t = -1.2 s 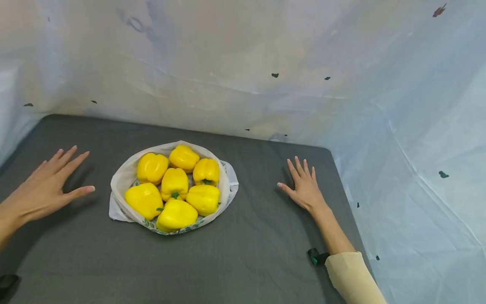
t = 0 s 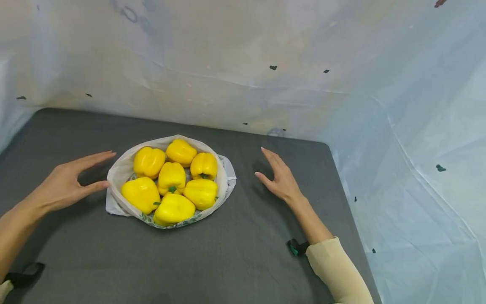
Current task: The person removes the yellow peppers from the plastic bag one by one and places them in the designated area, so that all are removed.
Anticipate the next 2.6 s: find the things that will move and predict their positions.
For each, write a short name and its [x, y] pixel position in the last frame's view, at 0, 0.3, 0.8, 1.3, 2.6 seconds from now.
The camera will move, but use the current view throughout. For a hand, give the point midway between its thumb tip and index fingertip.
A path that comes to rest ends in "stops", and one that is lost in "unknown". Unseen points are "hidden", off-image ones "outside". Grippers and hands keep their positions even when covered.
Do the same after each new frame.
left hand: [108, 170] [111, 173] [115, 172] [118, 172] [121, 171]
right hand: [256, 162] [248, 161] [235, 158] [221, 160] [203, 162]

